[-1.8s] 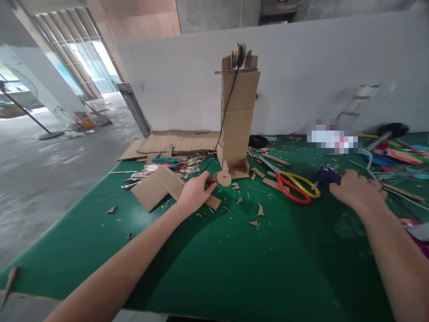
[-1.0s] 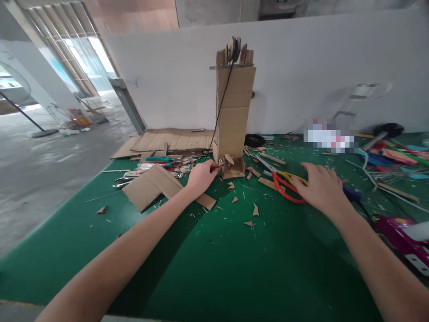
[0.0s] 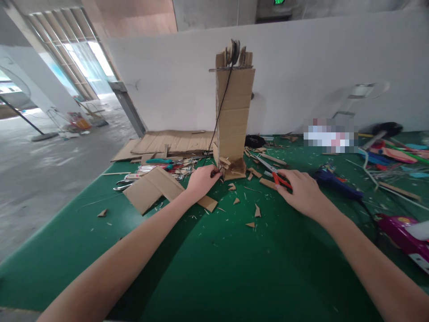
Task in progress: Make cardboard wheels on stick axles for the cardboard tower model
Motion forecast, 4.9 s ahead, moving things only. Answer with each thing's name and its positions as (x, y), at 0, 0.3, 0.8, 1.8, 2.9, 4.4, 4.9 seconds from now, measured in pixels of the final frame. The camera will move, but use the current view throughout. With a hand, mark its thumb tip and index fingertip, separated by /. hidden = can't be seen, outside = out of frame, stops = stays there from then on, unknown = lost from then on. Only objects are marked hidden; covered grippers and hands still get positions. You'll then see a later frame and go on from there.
red and yellow scissors: (278, 176) (277, 177) (277, 178) (276, 174) (276, 173) (269, 183) (264, 184)
small cardboard piece: (208, 203) (208, 203) (208, 203) (208, 203) (215, 187) (239, 151) (240, 155)
left hand: (219, 174)/(218, 174) (220, 174)/(218, 175) (221, 175)/(219, 177) (212, 178)/(212, 168) (219, 185)/(219, 185) (249, 154)/(239, 162) (249, 158)/(239, 168)
right hand: (277, 185)/(276, 173) (275, 186)/(273, 174) (274, 189)/(272, 177) (276, 185)/(274, 172) (287, 179)/(289, 171) (268, 202)/(252, 182) (256, 200)/(253, 176)

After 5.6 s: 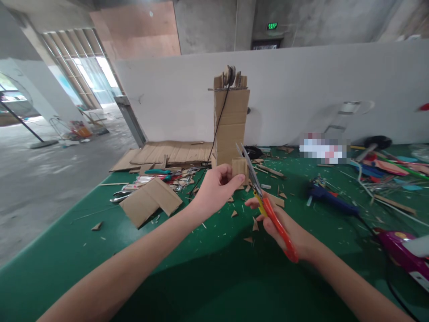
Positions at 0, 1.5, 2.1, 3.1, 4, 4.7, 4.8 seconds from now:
small cardboard piece: (239, 171) (236, 167) (237, 169) (238, 169) (231, 166) (235, 169) (234, 169)
left hand: (244, 175)/(240, 182) (240, 172)/(237, 176) (242, 173)/(237, 179) (242, 170)/(235, 180) (235, 167)/(228, 173) (237, 170)/(233, 179) (237, 170)/(232, 179)
right hand: (259, 217)/(251, 198) (256, 220)/(249, 195) (253, 211)/(253, 202) (261, 222)/(250, 193) (262, 215)/(252, 198) (258, 222)/(249, 197) (257, 221)/(249, 197)

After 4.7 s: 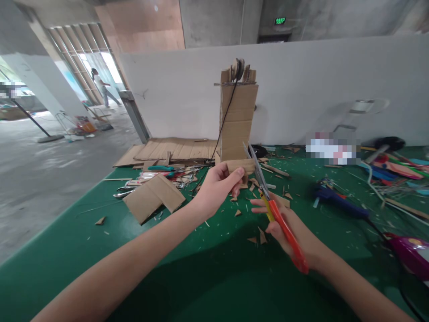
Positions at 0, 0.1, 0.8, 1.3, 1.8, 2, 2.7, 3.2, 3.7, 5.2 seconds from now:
small cardboard piece: (241, 167) (240, 167) (232, 163) (237, 164) (238, 163) (239, 165) (237, 165) (230, 161) (234, 162) (232, 159)
left hand: (244, 169)/(239, 177) (244, 169)/(239, 178) (237, 163)/(237, 164) (243, 169)/(240, 173) (244, 169)/(242, 174) (245, 170)/(244, 177) (244, 170)/(244, 177) (237, 166)/(237, 164) (241, 170)/(241, 169) (236, 166)/(239, 162)
right hand: (264, 224)/(255, 197) (263, 222)/(255, 197) (265, 219)/(257, 196) (262, 223)/(257, 189) (261, 222)/(255, 195) (262, 222)/(257, 194) (259, 215)/(258, 200) (263, 223)/(255, 199) stops

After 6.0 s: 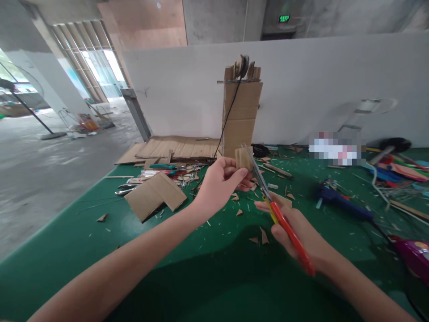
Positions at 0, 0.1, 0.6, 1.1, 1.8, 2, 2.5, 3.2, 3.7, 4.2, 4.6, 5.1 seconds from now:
left hand: (247, 169)/(239, 168) (246, 168)/(238, 168) (249, 171)/(242, 174) (250, 171)/(246, 176) (248, 169)/(245, 173) (249, 169)/(244, 176) (246, 167)/(242, 171) (250, 170)/(247, 177) (251, 168)/(248, 178) (245, 166)/(243, 172) stops
right hand: (267, 226)/(255, 199) (267, 227)/(254, 200) (263, 223)/(257, 200) (259, 218)/(255, 207) (269, 233)/(251, 203) (266, 232)/(252, 199) (267, 234)/(253, 200) (260, 227)/(254, 197) (258, 219)/(257, 198) (259, 217)/(256, 204) (268, 228)/(259, 196) (270, 231)/(260, 195)

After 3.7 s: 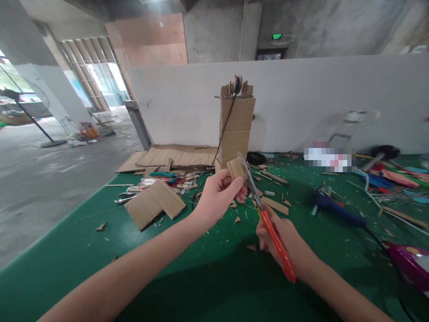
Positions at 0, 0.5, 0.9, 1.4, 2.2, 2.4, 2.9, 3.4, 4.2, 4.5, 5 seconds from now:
red and yellow scissors: (262, 212) (261, 211) (263, 211) (264, 212) (262, 212) (262, 212) (264, 211) (263, 212) (263, 212) (264, 212) (274, 208)
right hand: (254, 226)/(252, 205) (255, 224)/(252, 211) (262, 234)/(254, 203) (264, 237)/(255, 203) (255, 226)/(252, 211) (254, 224)/(253, 208) (263, 235)/(250, 213) (258, 232)/(250, 220) (256, 224)/(253, 211) (262, 234)/(252, 216) (265, 219)/(263, 210)

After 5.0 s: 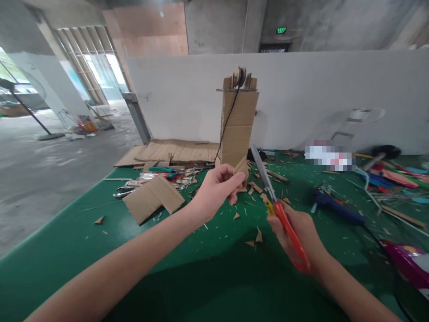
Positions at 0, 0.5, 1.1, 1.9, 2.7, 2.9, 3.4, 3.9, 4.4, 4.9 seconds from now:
red and yellow scissors: (276, 205) (268, 206) (267, 208) (267, 208) (272, 205) (267, 207) stops
right hand: (266, 216)/(264, 207) (262, 230)/(254, 200) (258, 222)/(255, 209) (261, 231)/(258, 196) (263, 218)/(260, 210) (262, 229)/(255, 200) (261, 228)/(256, 196) (258, 218)/(257, 210) (264, 233)/(253, 202) (262, 230)/(253, 200)

